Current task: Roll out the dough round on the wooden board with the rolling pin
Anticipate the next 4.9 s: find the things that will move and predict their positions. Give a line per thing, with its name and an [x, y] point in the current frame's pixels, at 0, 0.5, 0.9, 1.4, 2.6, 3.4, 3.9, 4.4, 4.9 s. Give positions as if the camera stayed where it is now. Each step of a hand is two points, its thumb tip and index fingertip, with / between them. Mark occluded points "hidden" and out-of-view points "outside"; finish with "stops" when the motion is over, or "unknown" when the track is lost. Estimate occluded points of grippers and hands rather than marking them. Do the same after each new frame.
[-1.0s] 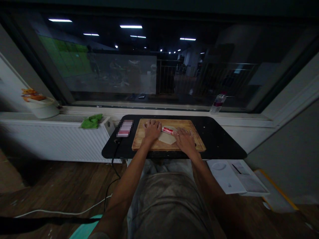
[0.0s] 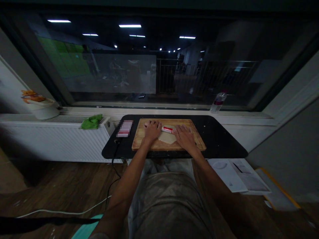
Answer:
wooden rolling pin with red and white label: [168, 129] [168, 126] [168, 126] [169, 126] [168, 127] [168, 132] [166, 136] [166, 131] [167, 129]
right hand: [174, 130]/[175, 126] [175, 119]/[175, 119] [174, 116]/[175, 116] [176, 123]/[177, 123] [173, 121]/[175, 121] [174, 134]/[176, 128] [166, 142]/[170, 132] [167, 126]/[168, 126] unknown

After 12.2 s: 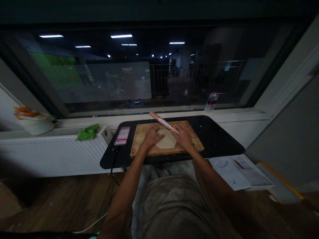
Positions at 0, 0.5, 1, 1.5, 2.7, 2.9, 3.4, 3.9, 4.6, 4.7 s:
wooden rolling pin with red and white label: [167, 125] [167, 124] [167, 123] [165, 130] [165, 134] [165, 133] [164, 133] [164, 133] [163, 136] [163, 136]
left hand: [164, 135]/[160, 129] [157, 130]/[156, 131] [158, 132]/[159, 127] [153, 126]/[155, 131] [153, 128]/[153, 129] [154, 128]/[154, 128] [154, 132]/[154, 132] [156, 130]/[156, 131] [158, 140]/[156, 134] [159, 143]/[157, 136]

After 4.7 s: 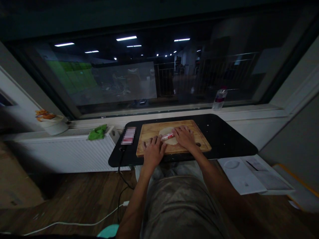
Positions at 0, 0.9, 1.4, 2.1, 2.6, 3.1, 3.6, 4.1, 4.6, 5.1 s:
left hand: [165, 143]/[162, 136] [160, 130]/[161, 128] [163, 142]/[161, 136] [159, 129]/[160, 128] [160, 141]/[159, 134] [164, 138]/[161, 131] [162, 131]/[161, 133] [163, 143]/[161, 135] [165, 134]/[162, 133] [164, 144]/[162, 137]

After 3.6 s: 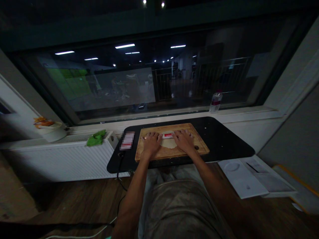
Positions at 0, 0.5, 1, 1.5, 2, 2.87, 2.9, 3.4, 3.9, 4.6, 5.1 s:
wooden rolling pin with red and white label: [167, 135] [167, 139] [168, 135] [168, 140] [168, 140] [171, 140] [171, 139] [170, 145] [171, 138] [170, 135] [170, 139]
left hand: [161, 134]/[160, 136] [162, 147]/[160, 138] [163, 137]/[161, 136] [163, 147]/[161, 140] [162, 142]/[162, 137] [163, 138]/[164, 134] [163, 138]/[164, 135] [163, 146]/[163, 139] [163, 136]/[163, 133] stops
right hand: [173, 133]/[174, 134] [173, 132]/[174, 134] [173, 132]/[174, 135] [173, 132]/[174, 135] [176, 137]/[175, 137] [177, 137]/[176, 136] [177, 136]/[176, 136] [180, 145]/[178, 138] [177, 131]/[177, 133] [177, 129]/[177, 132] [177, 141]/[178, 135]

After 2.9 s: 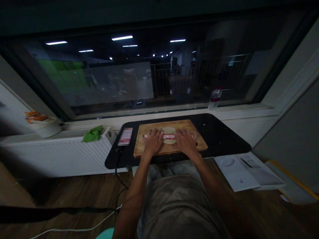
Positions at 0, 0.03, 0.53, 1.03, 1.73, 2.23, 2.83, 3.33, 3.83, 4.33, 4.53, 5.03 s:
left hand: [162, 135]/[162, 131] [162, 135]/[162, 132] [161, 143]/[161, 136] [162, 133]/[162, 130] stops
right hand: [176, 134]/[174, 133] [176, 134]/[174, 133] [178, 142]/[176, 135] [175, 129]/[175, 130] [175, 126]/[176, 129] [176, 138]/[176, 132] [177, 126]/[179, 129] [178, 138]/[179, 132] [181, 128]/[179, 127] [180, 135]/[181, 132] [181, 132]/[180, 131] [181, 133]/[179, 131]

